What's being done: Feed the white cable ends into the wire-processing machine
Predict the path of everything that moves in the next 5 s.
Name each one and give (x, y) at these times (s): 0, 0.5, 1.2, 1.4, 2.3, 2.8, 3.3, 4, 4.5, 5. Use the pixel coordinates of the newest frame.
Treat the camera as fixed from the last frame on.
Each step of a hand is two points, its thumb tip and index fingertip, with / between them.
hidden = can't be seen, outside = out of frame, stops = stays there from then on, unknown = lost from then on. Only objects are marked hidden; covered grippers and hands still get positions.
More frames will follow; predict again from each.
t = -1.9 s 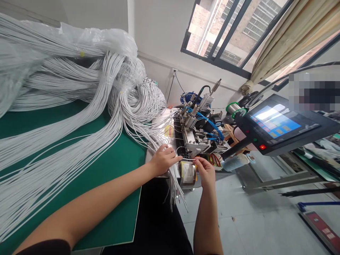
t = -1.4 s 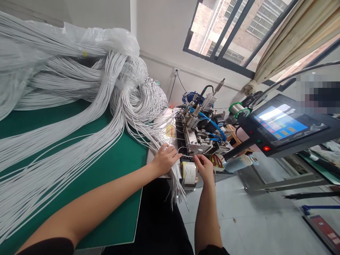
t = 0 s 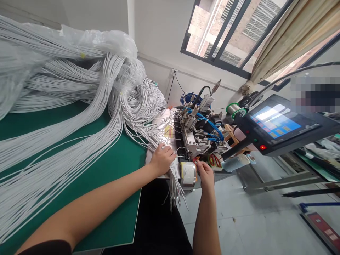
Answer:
white cable: hidden (188, 168) (198, 169) (196, 169) (193, 166) (188, 163) (186, 157) (183, 153) (184, 158) (181, 155)
left hand: (171, 156)/(175, 157) (174, 156)/(180, 157) (177, 162)/(185, 160) (179, 165)/(182, 164) (180, 167)/(181, 165) (176, 159)/(177, 161) (175, 156)/(179, 156) (170, 157)/(176, 156) stops
right hand: (198, 162)/(198, 168) (191, 174)/(188, 171) (192, 170)/(190, 167) (187, 170)/(186, 166) (203, 166)/(199, 164) (201, 164)/(197, 166) (194, 159)/(194, 160) (191, 156)/(193, 161) (192, 156)/(193, 162) (200, 161)/(199, 167)

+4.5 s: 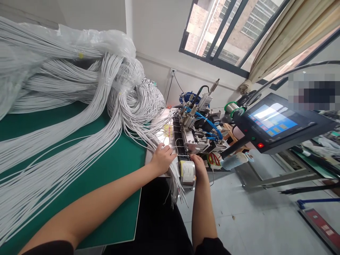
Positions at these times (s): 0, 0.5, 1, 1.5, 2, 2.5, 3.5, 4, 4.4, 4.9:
white cable: hidden hidden (185, 165) (187, 175) (188, 165) (191, 165) (187, 161) (186, 157) (184, 154) (183, 156)
left hand: (171, 156)/(176, 155) (169, 156)/(174, 156) (173, 155)/(177, 156) (174, 156)/(180, 154) (177, 163)/(184, 162) (178, 164)/(181, 163) (172, 160)/(180, 157) (173, 157)/(180, 155) (172, 156)/(178, 154) (170, 156)/(177, 155)
right hand: (191, 154)/(192, 161) (199, 160)/(198, 165) (193, 170)/(191, 172) (187, 173)/(182, 171) (185, 169)/(182, 166) (206, 164)/(204, 162) (199, 161)/(195, 160) (193, 158)/(192, 158) (191, 155)/(191, 158) (190, 155)/(193, 160)

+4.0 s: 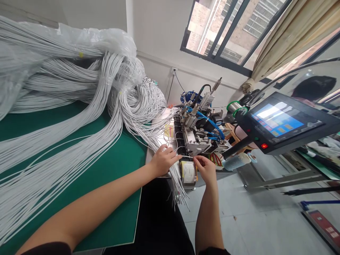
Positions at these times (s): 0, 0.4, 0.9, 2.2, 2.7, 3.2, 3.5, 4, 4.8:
white cable: hidden hidden hidden (182, 176) (189, 161) (187, 160) (187, 160) (186, 156) (184, 156)
right hand: (194, 159)/(193, 159) (192, 155)/(192, 158) (192, 156)/(195, 161) (189, 182)/(192, 188) (201, 161)/(198, 161) (200, 161)/(195, 159) (197, 160)/(194, 160) (193, 156)/(193, 159) (191, 155)/(193, 160)

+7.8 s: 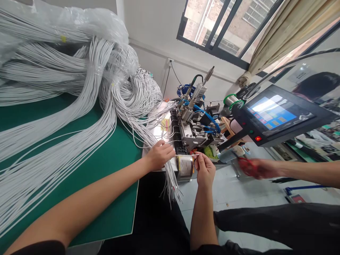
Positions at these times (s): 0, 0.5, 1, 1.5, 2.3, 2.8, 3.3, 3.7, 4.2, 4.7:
white cable: (185, 155) (182, 149) (181, 149) (177, 142) hidden hidden hidden hidden hidden hidden
left hand: (173, 154)/(170, 156) (168, 150)/(174, 150) (166, 149)/(171, 150) (167, 150)/(172, 147) (172, 151)/(178, 150) (171, 149)/(176, 150) (168, 149)/(174, 149) (167, 149)/(174, 149) (167, 149)/(172, 150) (170, 148)/(176, 143)
right hand: (201, 155)/(196, 152) (191, 151)/(190, 153) (188, 149)/(190, 153) (190, 160)/(190, 164) (194, 148)/(193, 150) (190, 148)/(190, 152) (189, 149)/(190, 153) (188, 149)/(190, 153) (190, 150)/(190, 155) (179, 188)/(178, 189)

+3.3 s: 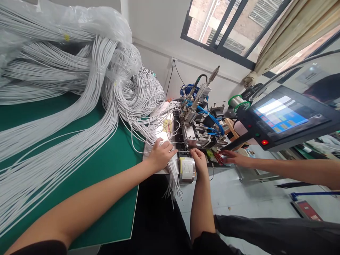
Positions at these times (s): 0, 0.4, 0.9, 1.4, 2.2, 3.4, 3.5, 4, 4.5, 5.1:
white cable: hidden hidden hidden (176, 187) (190, 159) (183, 151) (183, 151) (183, 151) (183, 151) (180, 148)
left hand: (170, 151)/(176, 151) (169, 151)/(176, 151) (169, 151)/(174, 152) (172, 150)/(179, 146) (177, 158)/(176, 159) (170, 151)/(173, 152) stops
right hand: (192, 151)/(193, 156) (191, 152)/(192, 156) (193, 153)/(193, 158) (180, 193)/(179, 193) (206, 157)/(203, 156) (192, 152)/(192, 156) (192, 153)/(192, 156) (191, 151)/(192, 156) (191, 152)/(193, 157) (196, 153)/(194, 158)

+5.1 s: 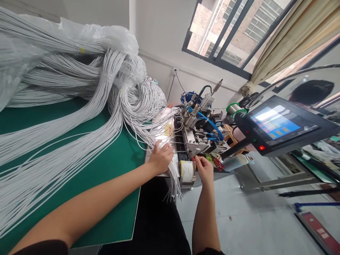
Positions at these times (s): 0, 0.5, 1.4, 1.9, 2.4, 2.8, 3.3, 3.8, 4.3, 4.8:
white cable: hidden (176, 176) (195, 169) (192, 164) (188, 160) (186, 161) (185, 155) (184, 154) (183, 155) (180, 147)
left hand: (170, 157)/(173, 155) (171, 156)/(180, 155) (180, 168)/(181, 167) (178, 162)/(173, 164) (171, 156)/(174, 160) (174, 158)/(176, 160) (174, 156)/(179, 155) (172, 156)/(177, 155) stops
right hand: (196, 157)/(194, 162) (178, 179)/(178, 180) (209, 170)/(208, 169) (208, 164)/(204, 162) (203, 162)/(200, 159) (201, 161)/(197, 158) (192, 157)/(192, 158) (192, 154)/(193, 160) (191, 155)/(192, 159) (198, 159)/(196, 164)

